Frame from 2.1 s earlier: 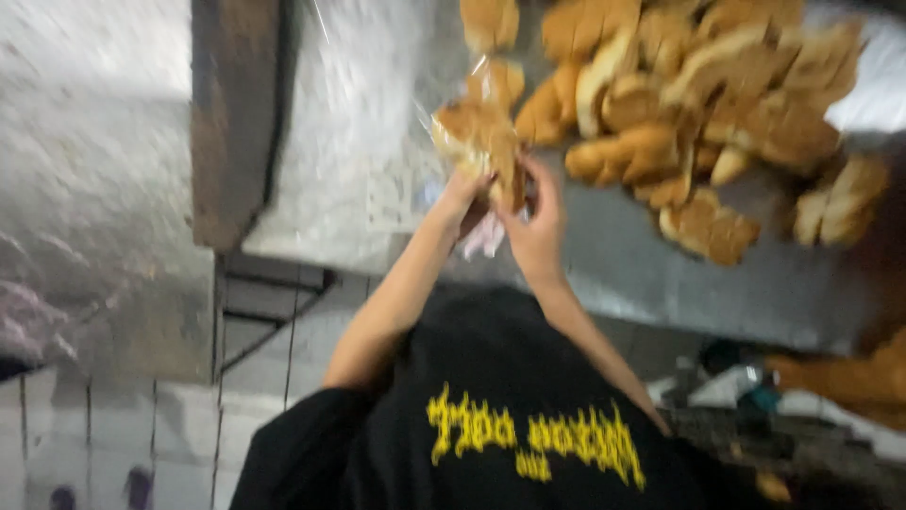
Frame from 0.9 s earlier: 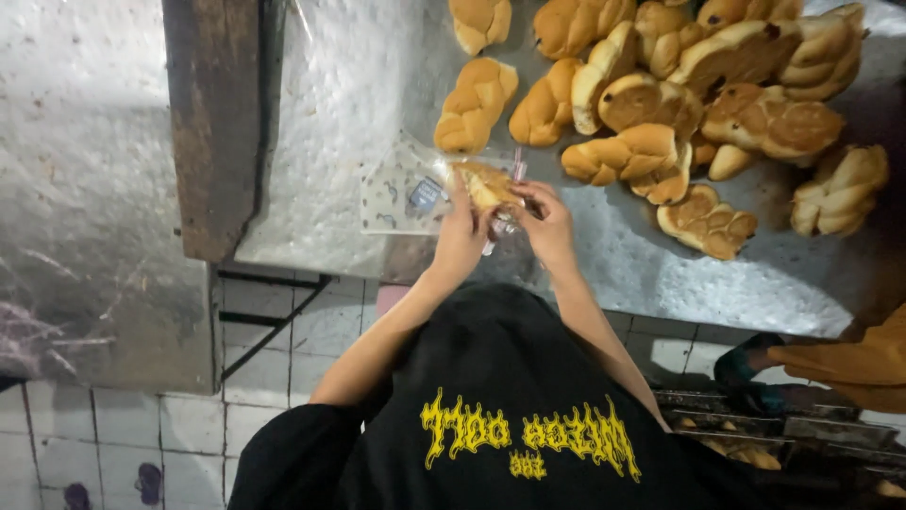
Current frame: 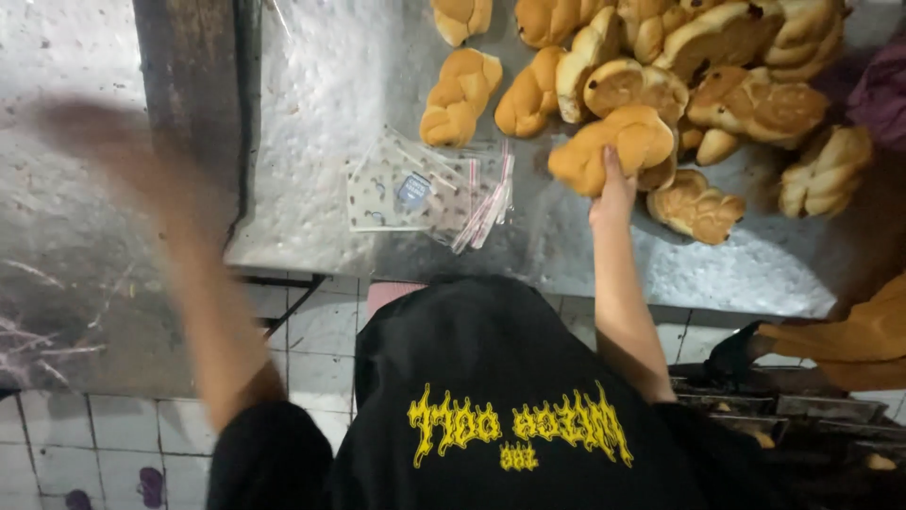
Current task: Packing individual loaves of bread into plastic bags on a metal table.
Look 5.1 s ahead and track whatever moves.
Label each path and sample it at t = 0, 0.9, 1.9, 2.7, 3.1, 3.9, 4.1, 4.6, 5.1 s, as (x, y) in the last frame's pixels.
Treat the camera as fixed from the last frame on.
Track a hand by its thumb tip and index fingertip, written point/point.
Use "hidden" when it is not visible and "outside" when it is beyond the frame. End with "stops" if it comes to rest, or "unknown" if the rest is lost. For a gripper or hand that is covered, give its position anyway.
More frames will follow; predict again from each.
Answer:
braided bread loaf: (612, 149) (534, 196) (491, 221) (490, 227) (477, 216) (403, 170) (382, 177) (387, 161) (381, 189)
clear plastic bag: (422, 193) (418, 193) (410, 197) (415, 193) (464, 154) (401, 148) (379, 149) (401, 150) (403, 182)
right hand: (603, 147)/(628, 136) (513, 207)/(537, 166) (468, 225)/(476, 197) (473, 233)/(479, 201) (468, 211)/(480, 178) (417, 200)/(438, 164) (395, 227)/(419, 163) (411, 215)/(415, 155) (399, 219)/(422, 185)

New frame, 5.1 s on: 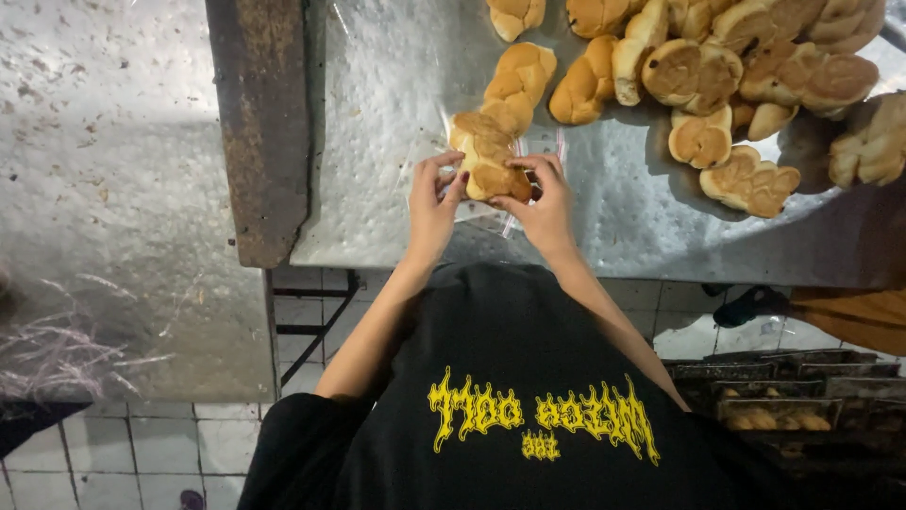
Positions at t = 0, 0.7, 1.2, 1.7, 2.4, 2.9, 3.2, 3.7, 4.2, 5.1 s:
braided bread loaf: (488, 159) (500, 174) (478, 180) (500, 190) hidden hidden hidden hidden hidden hidden
braided bread loaf: (517, 88) (517, 88) (517, 88) (517, 88) (510, 82) (562, 175) (569, 162) (558, 161) (571, 163) (531, 181)
clear plastic bag: (487, 162) (499, 177) (478, 183) (500, 193) hidden hidden hidden hidden hidden hidden
clear plastic bag: hidden hidden hidden hidden (465, 184) (461, 172) (459, 165) (447, 171) stops
left hand: (462, 171)/(457, 153) (469, 190)/(468, 190) (485, 200)/(488, 195) (478, 196)/(477, 198) (294, 141)/(272, 127) (475, 210)/(494, 185) (472, 207)/(492, 184) (457, 210)/(476, 185) (477, 187)/(472, 176) (475, 176)/(471, 172)
right hand: (489, 194)/(510, 160) (503, 198)/(520, 169) (502, 198)/(506, 172) (518, 185)/(523, 168) (495, 91)/(512, 85) (561, 203)/(584, 159) (561, 165)/(576, 161) (571, 166)/(574, 160) (539, 183)/(586, 132) (505, 197)/(520, 149)

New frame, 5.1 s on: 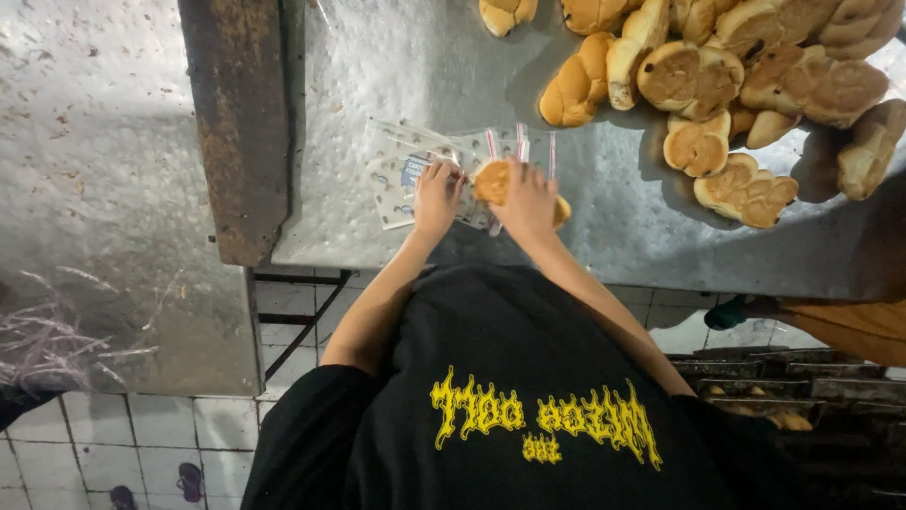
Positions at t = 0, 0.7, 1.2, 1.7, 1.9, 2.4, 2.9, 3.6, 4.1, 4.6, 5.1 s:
braided bread loaf: (518, 191) (486, 187) (479, 147) (473, 124) (456, 125) (472, 128) (484, 138) (137, 99) hidden hidden hidden
braided bread loaf: (689, 79) (689, 79) (689, 79) (689, 79) (689, 79) (689, 79) (689, 79) (687, 79) (560, 145) (518, 178) (510, 171)
clear plastic bag: (432, 174) (471, 116) (470, 134) (468, 120) (454, 125) (472, 126) (481, 140) (130, 101) hidden hidden hidden
clear plastic bag: hidden hidden hidden hidden hidden hidden hidden hidden (441, 165) (425, 161) (423, 159)
left hand: (462, 182)/(458, 178) (466, 156)/(434, 140) (474, 152)/(489, 144) (505, 152)/(500, 135) (444, 107)/(465, 112) (497, 152)/(487, 136) (464, 154)/(460, 145) (76, 129)/(74, 123) (460, 206)/(465, 186) (463, 177)/(458, 174) (454, 176)/(452, 169)
right hand: (492, 205)/(508, 157) (474, 181)/(493, 153) (479, 172)/(511, 136) (486, 178)/(519, 131) (480, 184)/(509, 136) (486, 175)/(506, 117) (499, 169)/(514, 133) (624, 119)/(680, 43) (544, 165)/(603, 126) (504, 201)/(505, 162) (494, 196)/(504, 156)

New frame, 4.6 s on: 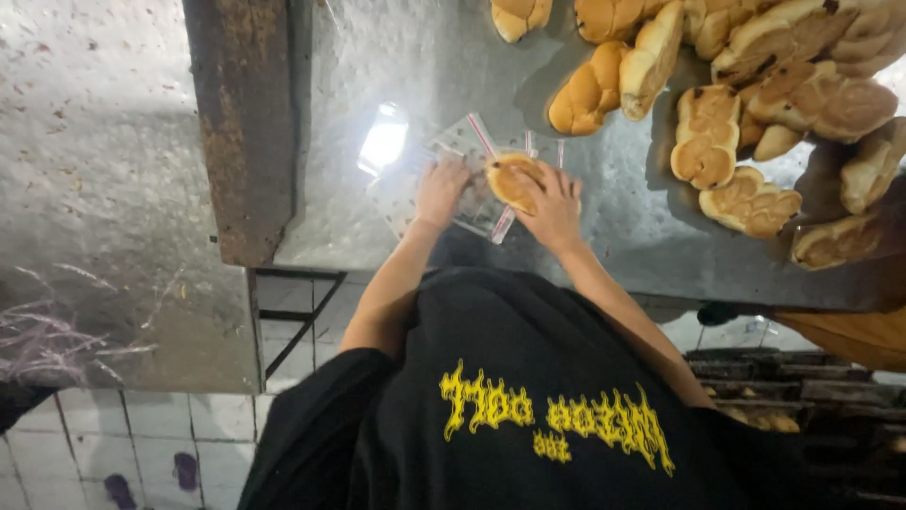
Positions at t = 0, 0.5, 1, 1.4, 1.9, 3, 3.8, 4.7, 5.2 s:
braided bread loaf: (527, 184) (519, 177) (509, 194) (500, 195) (487, 191) (462, 139) hidden hidden hidden
braided bread loaf: (650, 60) (650, 60) (650, 60) (650, 60) (650, 60) (650, 60) (648, 49) (585, 183) (582, 197)
clear plastic bag: (432, 163) (431, 162) (431, 166) (434, 167) (469, 129) (462, 138) hidden hidden hidden
clear plastic bag: hidden hidden hidden hidden hidden (471, 88) (471, 88) (470, 108) (429, 171)
left hand: (470, 180)/(466, 177) (461, 180)/(460, 173) (462, 181)/(462, 175) (468, 179)/(466, 177) (465, 148)/(457, 141) (476, 137)/(485, 129) (176, 173)/(151, 109) (422, 109)/(413, 110) (436, 185)/(420, 157)
right hand: (511, 206)/(514, 168) (502, 202)/(514, 162) (497, 214)/(495, 180) (481, 208)/(492, 166) (476, 198)/(497, 154) (488, 183)/(519, 139) (633, 51)/(667, 33) (551, 210)/(601, 172) (549, 197)/(583, 176)

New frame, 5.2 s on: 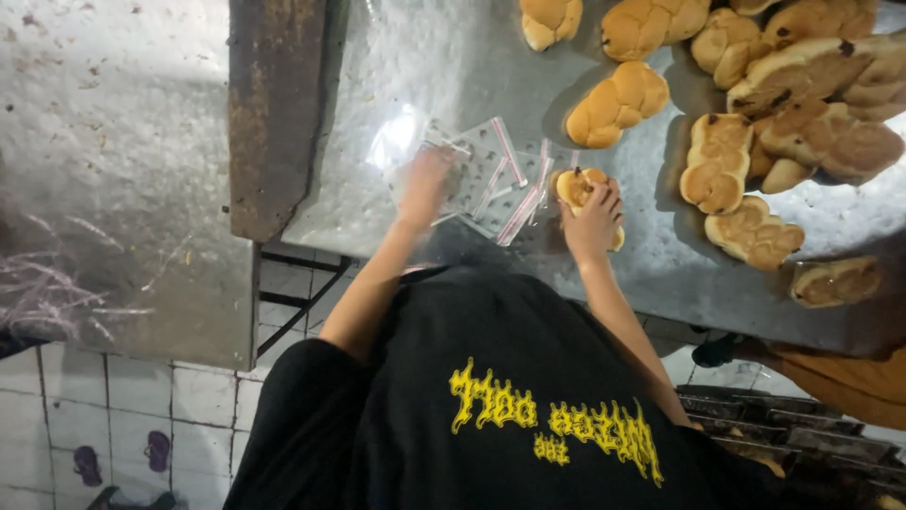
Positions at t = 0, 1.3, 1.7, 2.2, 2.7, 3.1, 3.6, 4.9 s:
braided bread loaf: (589, 205) (516, 185) (504, 187) (501, 160) (524, 163) (509, 109) (533, 106) (259, 83)
clear plastic bag: (446, 159) (449, 149) (488, 122) (498, 95) (497, 83) (495, 81) (526, 97) (258, 78)
left hand: (450, 177)/(437, 149) (481, 182)/(481, 173) (487, 140)/(464, 130) (474, 119)/(505, 129) (509, 135)/(509, 108) (487, 84)/(515, 97) (560, 134)/(560, 118) (153, 90)/(197, 108)
right hand: (558, 202)/(593, 185) (497, 195)/(494, 150) (494, 169)/(517, 146) (493, 174)/(534, 128) (516, 179)/(568, 134) (500, 175)/(571, 113) (536, 144)/(593, 116) (593, 112)/(641, 109)

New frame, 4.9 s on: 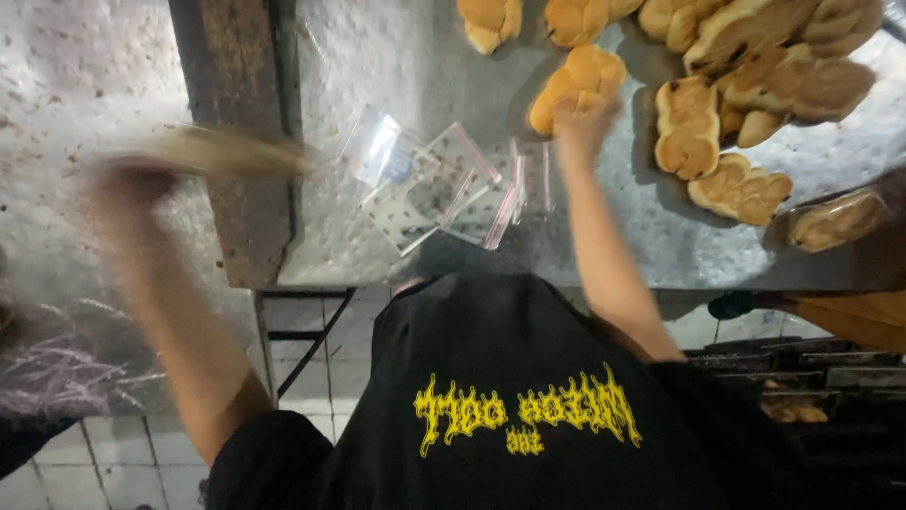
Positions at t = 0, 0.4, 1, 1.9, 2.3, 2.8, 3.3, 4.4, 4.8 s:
braided bread loaf: (578, 89) (566, 80) (561, 183) (492, 197) (485, 191) (470, 176) (456, 171) (450, 112) (446, 129)
clear plastic bag: (418, 170) (416, 168) (426, 179) (431, 164) (468, 146) (446, 139) (427, 125) (437, 109) (443, 133)
left hand: (121, 180)/(167, 186) (417, 196)/(426, 184) (460, 192)/(456, 187) (456, 186)/(455, 182) (458, 162)/(424, 140) (457, 155)/(464, 146) (444, 142)/(452, 133) (452, 139)/(454, 119) (435, 133)/(463, 125)
right hand: (557, 103)/(604, 89) (555, 103)/(578, 89) (527, 192)/(577, 161) (469, 221)/(467, 166) (480, 202)/(490, 159) (458, 198)/(494, 145) (450, 183)/(487, 143) (457, 179)/(486, 120) (464, 168)/(499, 129)

